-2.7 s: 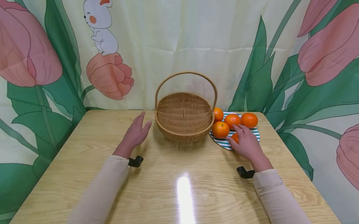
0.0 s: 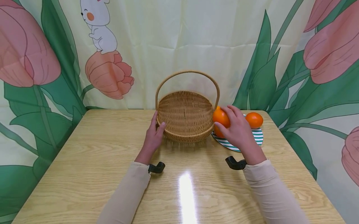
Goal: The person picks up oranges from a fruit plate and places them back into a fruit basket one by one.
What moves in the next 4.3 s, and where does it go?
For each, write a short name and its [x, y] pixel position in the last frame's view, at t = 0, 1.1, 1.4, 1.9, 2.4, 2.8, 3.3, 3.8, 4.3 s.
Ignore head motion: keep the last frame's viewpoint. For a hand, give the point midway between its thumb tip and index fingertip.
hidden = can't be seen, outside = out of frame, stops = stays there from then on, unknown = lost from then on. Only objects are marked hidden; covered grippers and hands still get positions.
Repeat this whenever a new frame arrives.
orange: [222, 117] [195, 118] [191, 120] [187, 125] [187, 129] [186, 129] [181, 126] stops
right hand: [220, 116] [193, 116] [190, 119] [187, 124] [185, 128] [186, 127] [188, 124] [202, 115] [218, 114]

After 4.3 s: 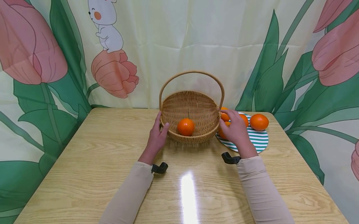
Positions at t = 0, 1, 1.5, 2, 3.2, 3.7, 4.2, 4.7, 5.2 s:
orange: [225, 131] [226, 128] [226, 130] [228, 124] [221, 114] [213, 115] [205, 120] [200, 126] [199, 129]
right hand: [223, 115] [226, 127] [226, 129] [230, 123] [222, 113] [213, 114] [205, 119] [200, 125] [198, 128]

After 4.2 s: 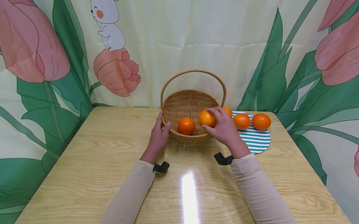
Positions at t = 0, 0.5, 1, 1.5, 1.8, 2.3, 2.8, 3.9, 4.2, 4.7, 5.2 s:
orange: [208, 119] [202, 125] [201, 128] [194, 127] stops
right hand: [207, 118] [202, 124] [200, 128] [202, 124] [210, 118] [229, 113] [234, 114] [239, 119] [240, 120] [240, 119] [240, 117]

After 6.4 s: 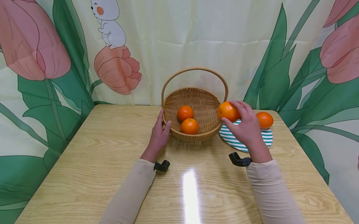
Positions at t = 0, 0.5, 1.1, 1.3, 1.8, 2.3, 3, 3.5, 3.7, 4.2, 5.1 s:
orange: [228, 112] [217, 113] [210, 115] [209, 116] [197, 126] stops
right hand: [229, 111] [218, 112] [208, 115] [207, 116] [208, 118] [211, 118] [227, 112] [231, 110] [229, 110] stops

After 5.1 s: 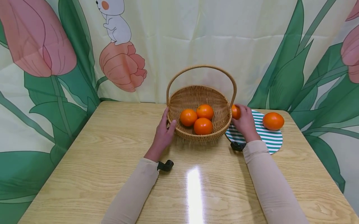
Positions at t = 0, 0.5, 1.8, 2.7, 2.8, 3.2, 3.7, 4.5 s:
orange: [236, 112] [239, 113] [243, 107] [223, 109] [222, 110] [218, 115] stops
right hand: [236, 111] [240, 112] [247, 108] [225, 112] [223, 112] [220, 115] [227, 115] [248, 114]

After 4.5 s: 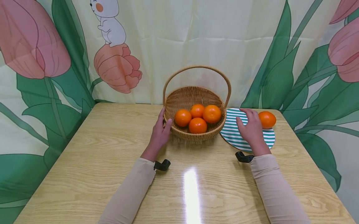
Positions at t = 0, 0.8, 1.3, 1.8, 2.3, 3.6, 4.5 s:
orange: [266, 119] [266, 119] [265, 117] [257, 116] [248, 113] [206, 115] [188, 125]
right hand: [241, 113] [257, 111] [264, 115] [257, 113] [249, 109] [206, 115] [188, 125]

